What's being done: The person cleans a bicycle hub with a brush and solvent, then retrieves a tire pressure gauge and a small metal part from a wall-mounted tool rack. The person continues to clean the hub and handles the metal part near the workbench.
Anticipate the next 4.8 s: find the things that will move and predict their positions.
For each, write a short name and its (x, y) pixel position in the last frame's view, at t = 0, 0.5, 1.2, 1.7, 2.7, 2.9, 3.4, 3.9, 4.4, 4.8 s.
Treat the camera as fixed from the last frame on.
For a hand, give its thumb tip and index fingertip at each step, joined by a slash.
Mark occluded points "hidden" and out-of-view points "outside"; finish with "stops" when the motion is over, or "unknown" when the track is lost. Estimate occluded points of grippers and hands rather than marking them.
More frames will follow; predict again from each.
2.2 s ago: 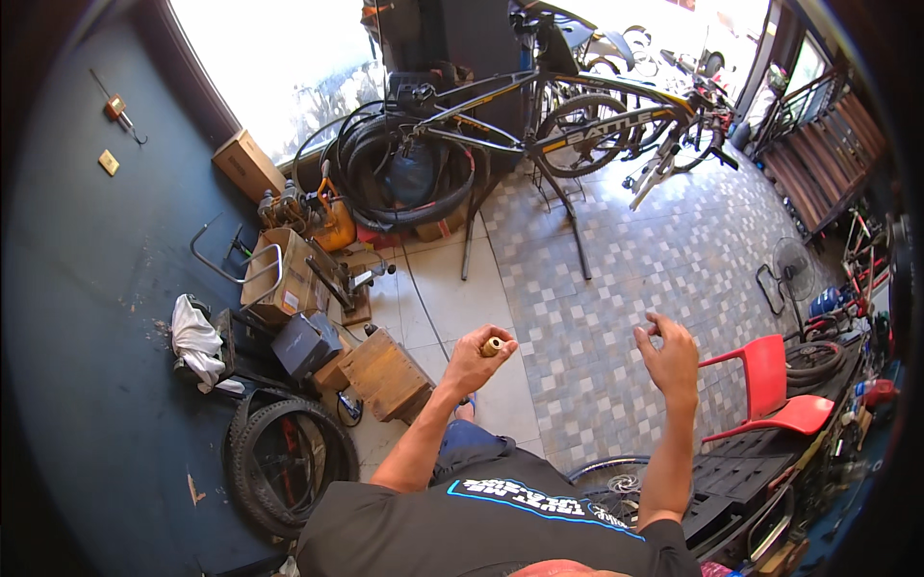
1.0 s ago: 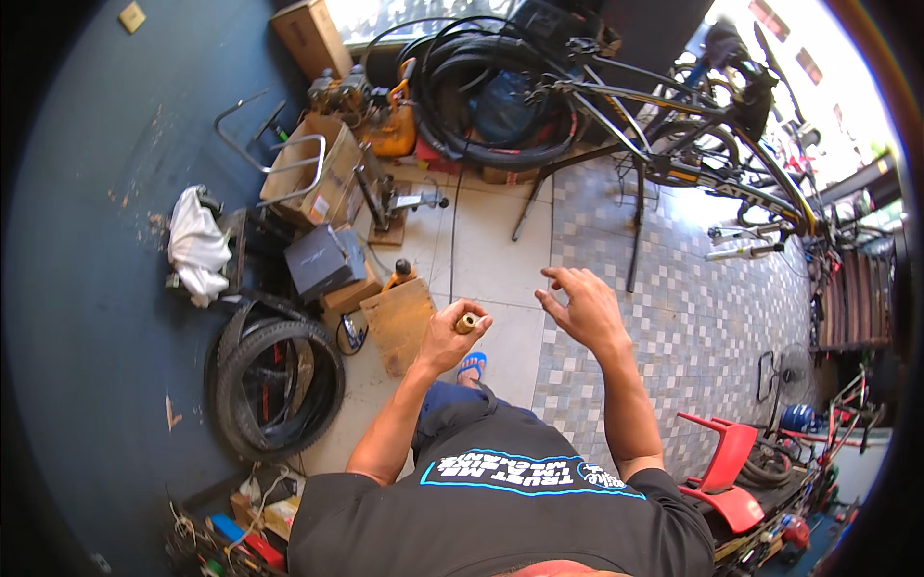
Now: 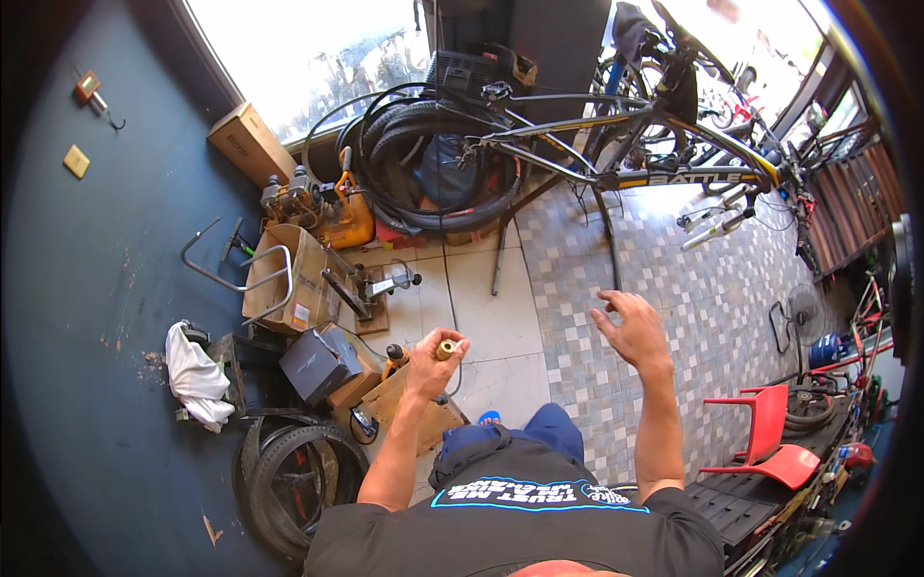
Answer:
black air hose with brass coupler: (445, 349) (427, 169) (458, 85) (451, 89) (478, 73) (462, 68) (450, 67) hidden hidden hidden
black plastic basket: (461, 78) (461, 78) (461, 78) (461, 84) (463, 75) (458, 71) (445, 69) stops
left hand: (467, 342)/(459, 342) (445, 157)/(437, 162) (469, 84)/(457, 79) (464, 91)/(440, 83) (483, 85)/(483, 67) (470, 82)/(464, 61) (458, 82)/(453, 65) (466, 83)/(461, 68) stops
right hand: (594, 313)/(602, 296) (598, 177)/(599, 169) (584, 81)/(584, 76) (576, 66)/(576, 59) (571, 79)/(572, 71) (570, 79)/(570, 71) (565, 92)/(568, 88) (487, 76)/(485, 76) (488, 90)/(488, 89) (507, 57)/(509, 55)

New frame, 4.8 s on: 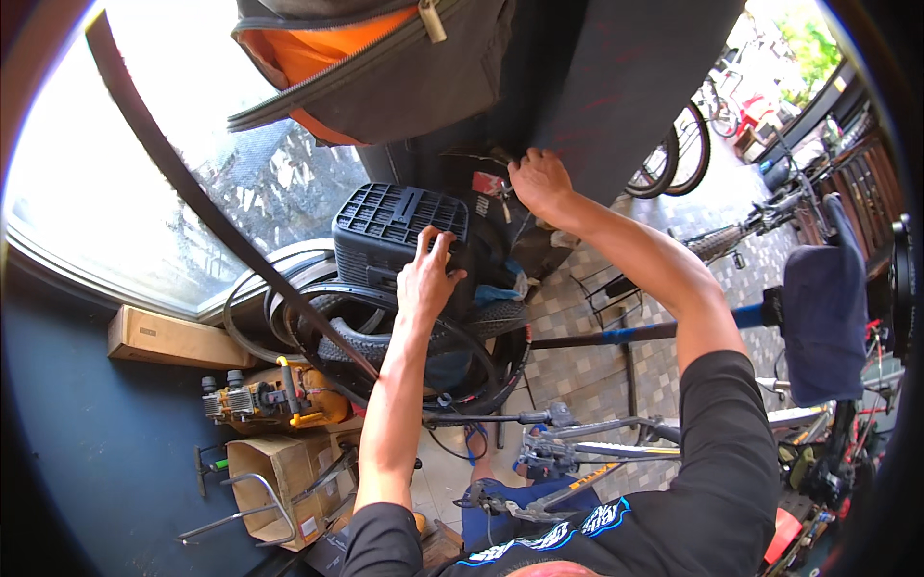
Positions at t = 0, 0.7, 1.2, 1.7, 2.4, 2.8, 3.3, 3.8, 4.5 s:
black air hose with brass coupler: hidden (313, 371) outside outside outside outside outside outside hidden
metal air blow gun: hidden (671, 436) outside outside outside hidden hidden hidden hidden
left hand: (462, 275)/(451, 239) (329, 364)/(310, 349) outside outside outside outside outside unknown
right hand: (522, 181)/(523, 173) (761, 400)/(768, 374) outside outside outside unknown

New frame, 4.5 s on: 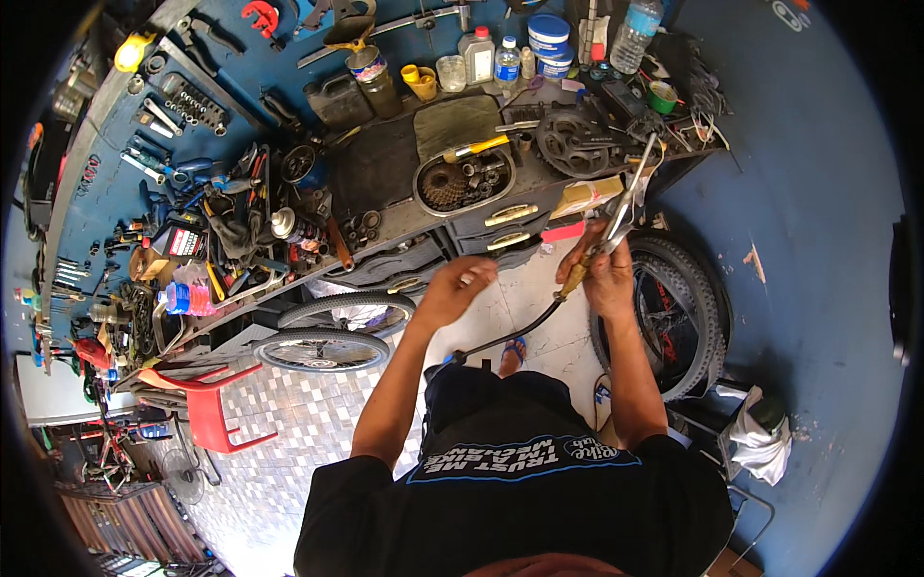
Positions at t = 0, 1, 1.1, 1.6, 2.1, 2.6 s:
black air hose with brass coupler: (573, 280) (591, 182) (597, 179) (603, 185) (611, 207) (597, 246)
metal air blow gun: (614, 224) (581, 140) (580, 139) (570, 148) (574, 165) (547, 197)
small dark metal hub part: hidden hidden hidden (477, 190) (480, 194) (468, 253)
left hand: (493, 276)/(494, 266) (490, 197)/(485, 192) (488, 199)/(483, 194) (478, 176)/(475, 192) (474, 180)/(476, 193) (462, 242)/(458, 239)
right hand: (599, 260)/(585, 225) (587, 153)/(564, 161) (589, 151)/(565, 164) (585, 158)/(564, 176) (587, 182)/(568, 192) (567, 208)/(547, 221)

